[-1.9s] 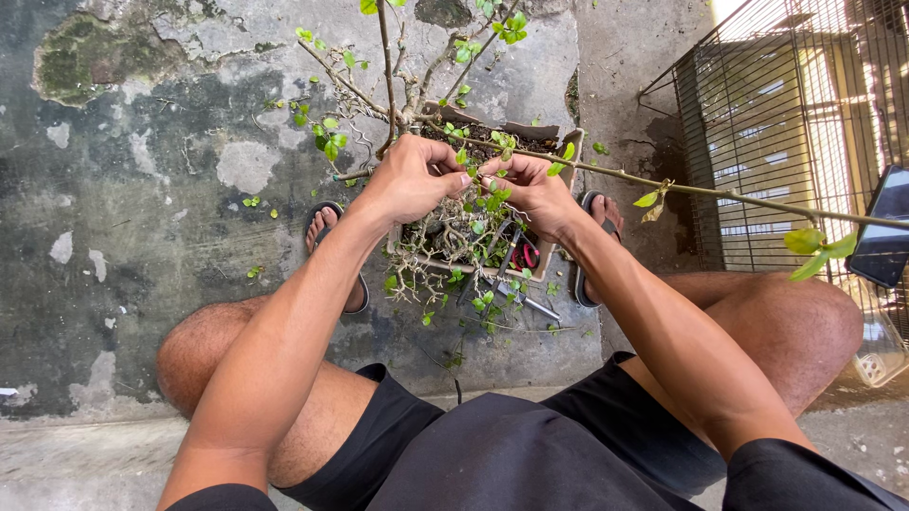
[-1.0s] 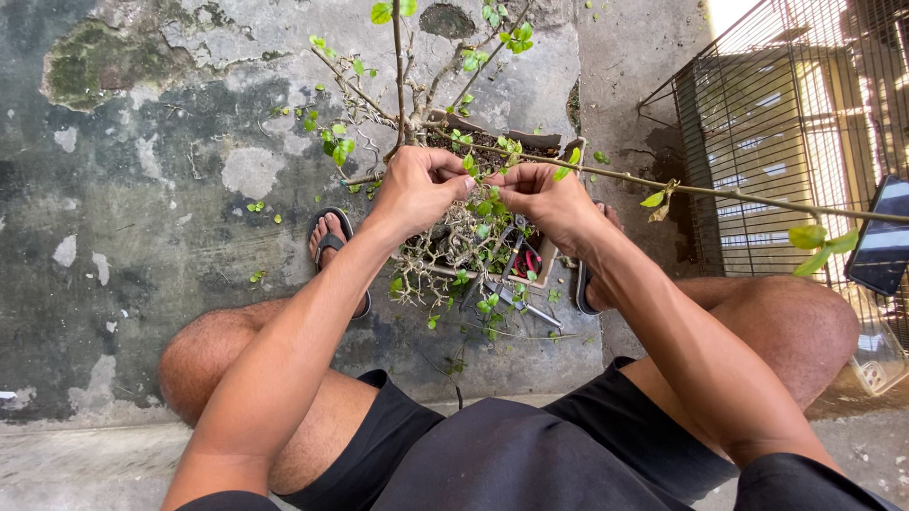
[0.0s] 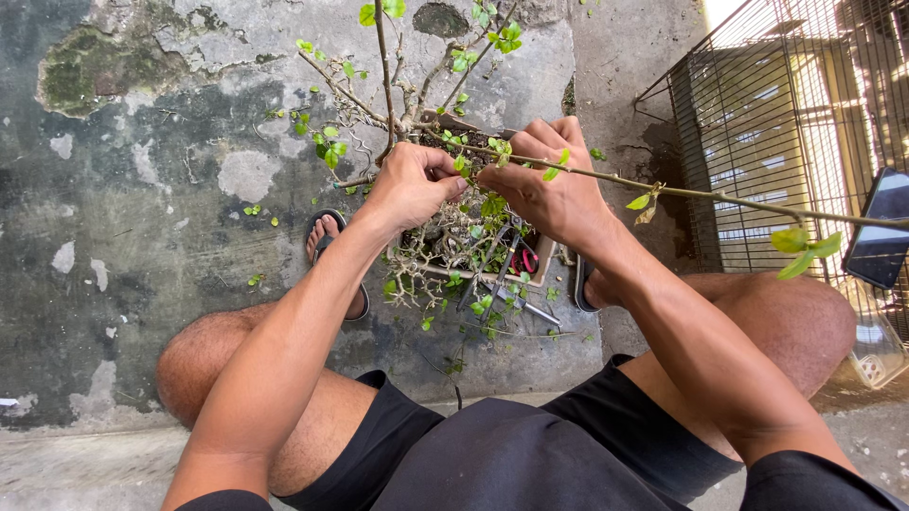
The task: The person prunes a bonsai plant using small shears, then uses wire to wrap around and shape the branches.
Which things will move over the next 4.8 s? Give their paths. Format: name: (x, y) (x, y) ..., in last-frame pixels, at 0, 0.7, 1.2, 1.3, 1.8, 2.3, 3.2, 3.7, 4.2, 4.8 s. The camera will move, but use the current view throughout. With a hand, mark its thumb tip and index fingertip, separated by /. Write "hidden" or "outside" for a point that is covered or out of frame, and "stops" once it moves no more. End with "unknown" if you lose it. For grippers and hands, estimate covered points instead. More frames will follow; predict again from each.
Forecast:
left hand: (464, 184)/(462, 182) (464, 187)/(461, 185) (462, 190)/(458, 189) (463, 192)/(458, 189) (457, 184)/(456, 184) (459, 185)/(456, 185) (442, 189)/(448, 182) (455, 187)/(455, 188) (460, 186)/(460, 191) (465, 195)/(463, 202)
right hand: (485, 188)/(485, 175) (485, 172)/(498, 161) (491, 176)/(492, 177) (493, 179)/(485, 176) (486, 185)/(480, 179) (483, 186)/(483, 181) (488, 192)/(488, 196) (488, 193)/(486, 186) (487, 193)/(491, 197) (490, 197)/(487, 194)

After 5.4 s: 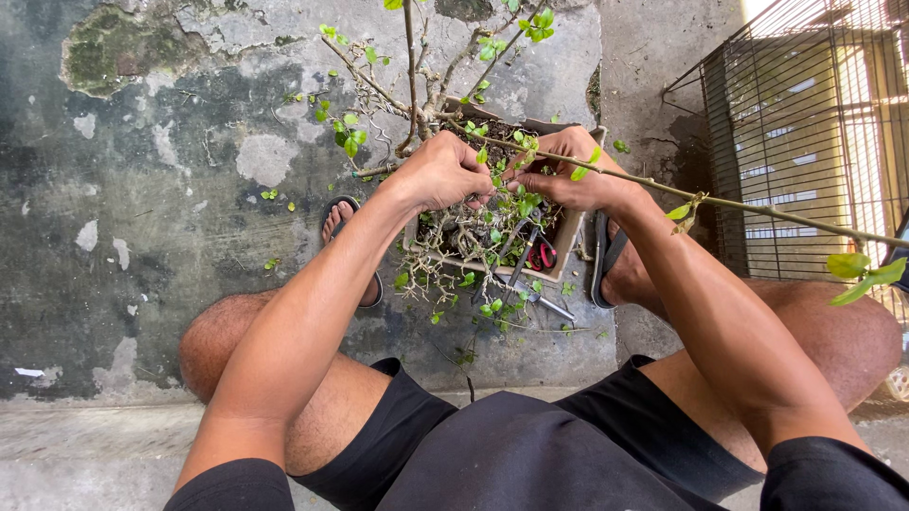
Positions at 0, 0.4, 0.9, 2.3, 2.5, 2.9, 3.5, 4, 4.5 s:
thin bonsai wire: (503, 182) (501, 174) (501, 172) (497, 165) (499, 159) (489, 160) (477, 172) (477, 181) (478, 181)
left hand: (488, 188)/(484, 194) (488, 177)/(483, 187) (485, 177)/(484, 170) (459, 177)/(480, 159) (468, 180)/(477, 164) (454, 167)/(465, 162) (466, 182)/(456, 180) (465, 187)/(458, 190) (463, 188)/(459, 190)
right hand: (516, 185)/(508, 177) (517, 181)/(509, 172) (515, 175)/(509, 167) (518, 165)/(511, 155) (515, 161)/(506, 150) (507, 158)/(497, 138) (486, 172)/(486, 158) (490, 174)/(498, 167) (496, 178)/(497, 175)

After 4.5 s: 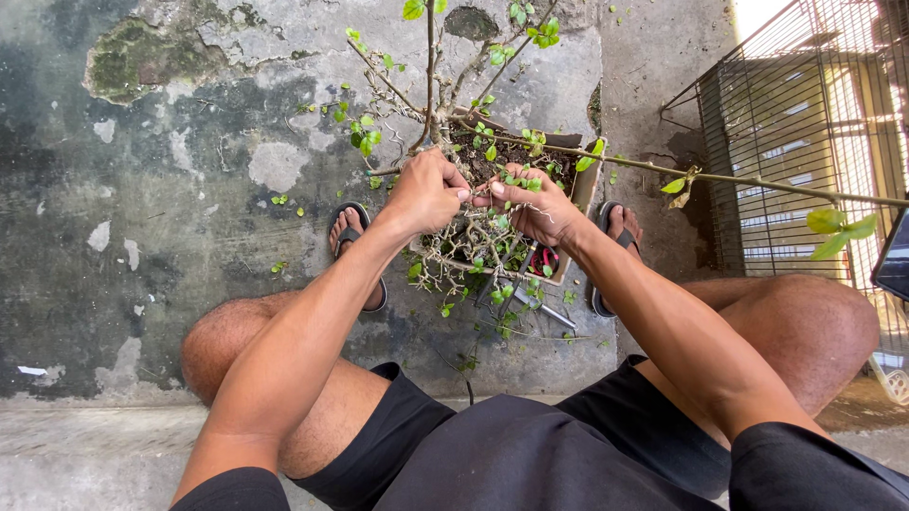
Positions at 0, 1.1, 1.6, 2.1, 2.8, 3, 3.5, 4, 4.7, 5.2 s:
right hand: (497, 187)/(498, 183) (494, 189)/(499, 180) (492, 185)/(495, 174) (496, 179)/(493, 163) (494, 172)/(493, 157) (494, 172)/(494, 159) (497, 177)/(500, 165) (501, 187)/(513, 182) (503, 184)/(504, 170) (531, 188)/(522, 165)

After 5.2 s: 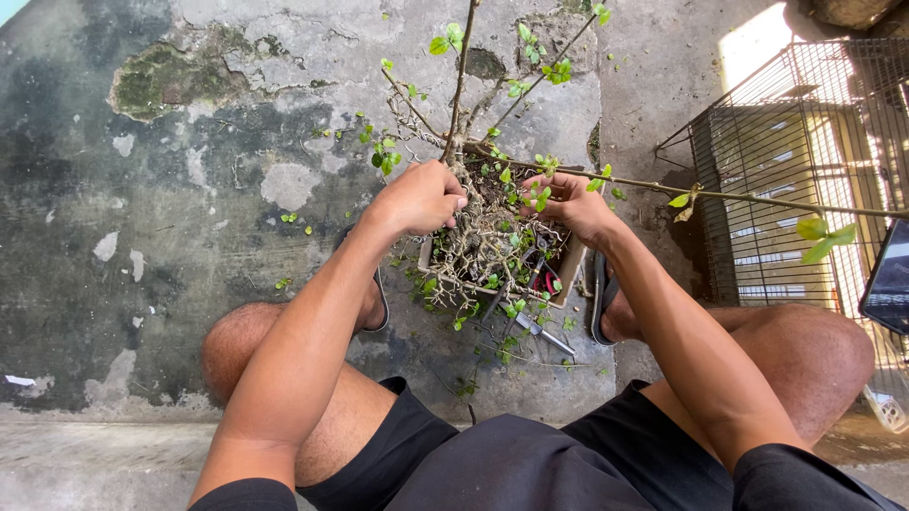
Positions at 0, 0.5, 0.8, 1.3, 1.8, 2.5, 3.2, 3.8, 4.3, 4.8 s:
left hand: (461, 200)/(461, 205) (398, 184)/(390, 188) (442, 194)/(441, 183) (461, 197)/(464, 190) (443, 186)/(455, 176) (463, 202)/(471, 185) (455, 201)/(472, 189) (457, 204)/(478, 197) (464, 210)/(475, 191) (439, 170)/(433, 164)
right hand: (534, 208)/(526, 186) (562, 193)/(563, 196) (574, 169)/(571, 172) (560, 167)/(548, 161) (541, 167)/(534, 151) (523, 184)/(519, 175) (512, 178)/(516, 173) (510, 178)/(515, 172) (518, 177)/(515, 164) (621, 173)/(619, 168)

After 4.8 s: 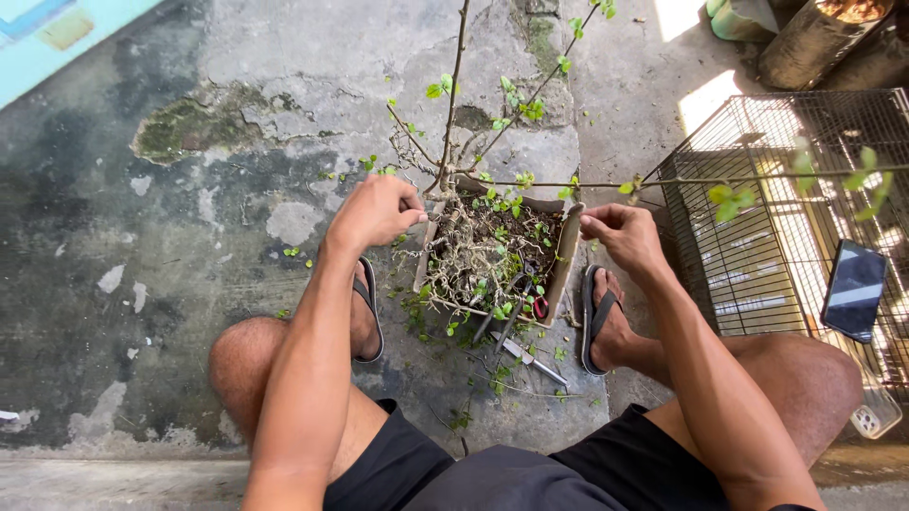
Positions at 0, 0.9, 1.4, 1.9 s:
left hand: (424, 214)/(419, 209) (420, 281)/(445, 273) (352, 323)/(401, 272) (307, 325)/(359, 269)
right hand: (581, 220)/(580, 216) (711, 235)/(686, 229) (756, 295)/(706, 282) (728, 270)/(696, 261)

